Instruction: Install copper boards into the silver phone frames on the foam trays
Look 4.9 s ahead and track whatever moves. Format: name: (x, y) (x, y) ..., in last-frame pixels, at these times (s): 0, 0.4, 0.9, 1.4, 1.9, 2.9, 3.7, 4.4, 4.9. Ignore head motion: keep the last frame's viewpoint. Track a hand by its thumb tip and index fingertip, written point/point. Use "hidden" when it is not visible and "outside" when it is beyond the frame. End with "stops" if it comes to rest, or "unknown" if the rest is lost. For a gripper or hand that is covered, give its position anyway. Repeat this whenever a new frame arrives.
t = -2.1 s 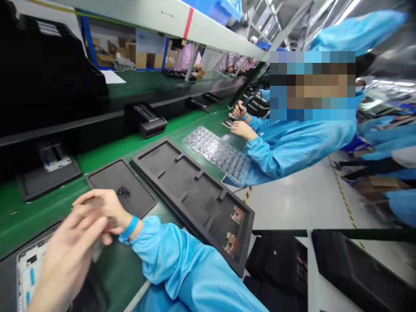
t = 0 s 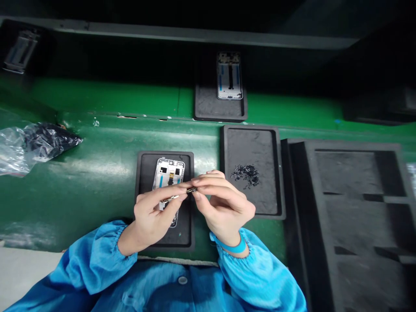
copper circuit board: (182, 192) (180, 197) (177, 191) (177, 190) (177, 195) (180, 199) (180, 202) (179, 189) (176, 186)
left hand: (183, 194)/(185, 191) (182, 196)/(191, 195) (183, 194)/(181, 184) (183, 193)/(181, 187) (183, 194)/(183, 192) (183, 199)/(187, 197) (184, 203)/(188, 202) (184, 189)/(170, 172) (179, 187)/(171, 166)
right hand: (192, 190)/(196, 191) (192, 191)/(195, 193) (193, 187)/(193, 186) (190, 188)/(192, 188) (192, 190)/(193, 190) (193, 195)/(196, 194) (194, 197)/(198, 197) (193, 188)/(195, 181) (172, 200)/(174, 184)

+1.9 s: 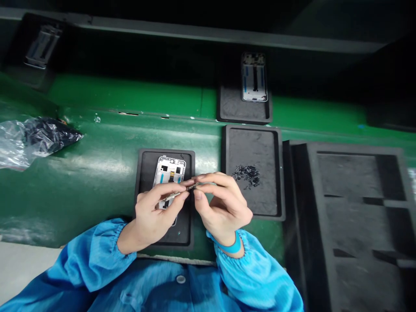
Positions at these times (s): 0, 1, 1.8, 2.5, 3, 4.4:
copper circuit board: (178, 193) (181, 198) (181, 200) (180, 187) (177, 184) (186, 164)
left hand: (184, 193)/(184, 191) (184, 197)/(188, 196) (185, 201)/(189, 200) (186, 188)/(171, 170) (180, 186)/(172, 164) (169, 210)/(174, 209)
right hand: (193, 189)/(194, 188) (195, 193)/(198, 193) (195, 196)/(200, 195) (194, 187)/(197, 180) (173, 199)/(175, 182) (184, 172)/(187, 161)

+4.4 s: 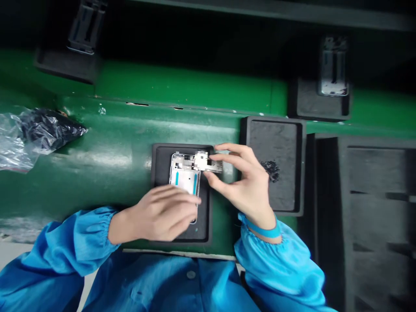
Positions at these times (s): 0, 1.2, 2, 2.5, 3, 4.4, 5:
black foam tray: (182, 194) (182, 194) (182, 194) (182, 194) (181, 198) (230, 67) (230, 67)
silver phone frame: (185, 187) (185, 187) (185, 187) (185, 187) (187, 189) (242, 47) (242, 47)
copper circuit board: (207, 162) (188, 160) (187, 159) (187, 161) (198, 163) (277, 22) (277, 22)
black foam tray: (72, 42) (72, 42) (72, 42) (72, 42) (72, 42) (122, 46) (169, 178)
silver phone frame: (86, 26) (86, 26) (86, 26) (86, 26) (86, 26) (137, 22) (180, 166)
left hand: (191, 213)/(198, 212) (188, 209)/(194, 213) (182, 190)/(183, 161) (157, 171)/(145, 153) (156, 188)/(147, 177) (93, 32)/(83, 30) (146, 212)/(122, 180)
right hand: (205, 170)/(208, 158) (189, 170)/(189, 163) (193, 172)/(190, 165) (192, 189)/(209, 197) (193, 179)/(205, 188) (318, 159)/(304, 152) (288, 159)/(281, 161)

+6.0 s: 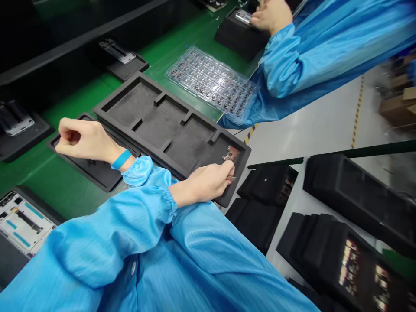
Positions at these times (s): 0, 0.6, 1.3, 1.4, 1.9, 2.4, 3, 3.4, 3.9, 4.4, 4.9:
copper circuit board: (228, 178) (41, 231) (13, 239) (14, 240) (17, 235) (15, 236) (20, 235) (21, 233) (21, 230) (21, 230) (18, 231)
left hand: (227, 183)/(228, 178) (52, 225)/(53, 218) (5, 240)/(12, 239) (6, 239)/(12, 241) (8, 240)/(18, 229) (1, 238)/(14, 230) (13, 241)/(12, 227) (17, 241)/(12, 229) (17, 247)/(10, 232) (18, 248)/(7, 234) (16, 248)/(2, 237)
right hand: (64, 143)/(71, 142) (36, 178)/(47, 172) (17, 215)/(29, 210) (13, 215)/(29, 211) (5, 221)/(26, 219) (16, 223)/(27, 221) (31, 219)/(29, 222) (32, 219)/(21, 225) (34, 219)/(15, 227) (34, 221)/(13, 229) (32, 221)/(5, 231)

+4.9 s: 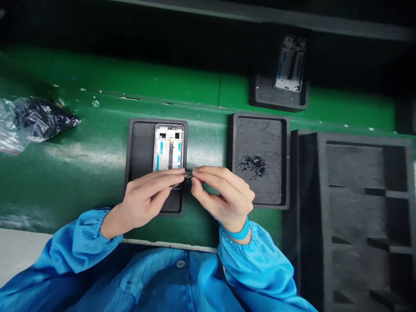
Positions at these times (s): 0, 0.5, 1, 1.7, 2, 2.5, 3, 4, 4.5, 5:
copper circuit board: (184, 177) (185, 178) (184, 179) (184, 182) (184, 183) (177, 184) (173, 190) (168, 188) (167, 187) (167, 184)
left hand: (170, 186)/(186, 179) (174, 188)/(186, 180) (172, 190)/(187, 184) (170, 191)/(187, 185) (173, 192)/(185, 186) (178, 188)/(183, 183) (178, 191)/(181, 190) (177, 189)/(178, 188) (176, 184)/(177, 177) (172, 175)/(167, 158)
right hand: (193, 178)/(190, 176) (193, 178)/(193, 175) (193, 177)/(194, 177) (194, 180)/(194, 178) (195, 182)/(195, 181) (181, 186)/(182, 187) (178, 189)/(178, 188) (179, 187)/(179, 189) (182, 183)/(179, 184) (173, 196)/(173, 174)

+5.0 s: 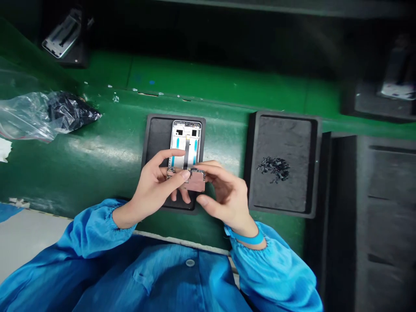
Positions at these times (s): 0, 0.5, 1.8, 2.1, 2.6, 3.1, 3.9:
copper circuit board: (188, 179) (194, 184) (208, 108) (197, 114) (187, 123) stops
left hand: (192, 172)/(186, 155) (197, 174)/(200, 161) (187, 145)/(191, 134) (193, 165)/(200, 166) (188, 165)/(189, 169) (187, 163)/(190, 167) (153, 140)/(145, 123)
right hand: (191, 193)/(193, 170) (188, 197)/(188, 184) (204, 121)/(209, 112) (197, 128)/(199, 117) (190, 136)/(188, 126) (190, 135)/(188, 128) (222, 132)/(216, 124)

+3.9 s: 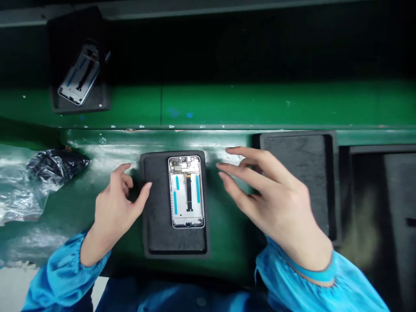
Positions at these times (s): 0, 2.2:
left hand: (149, 185)/(136, 168) outside
right hand: (223, 176)/(215, 167) (301, 218)/(300, 200)

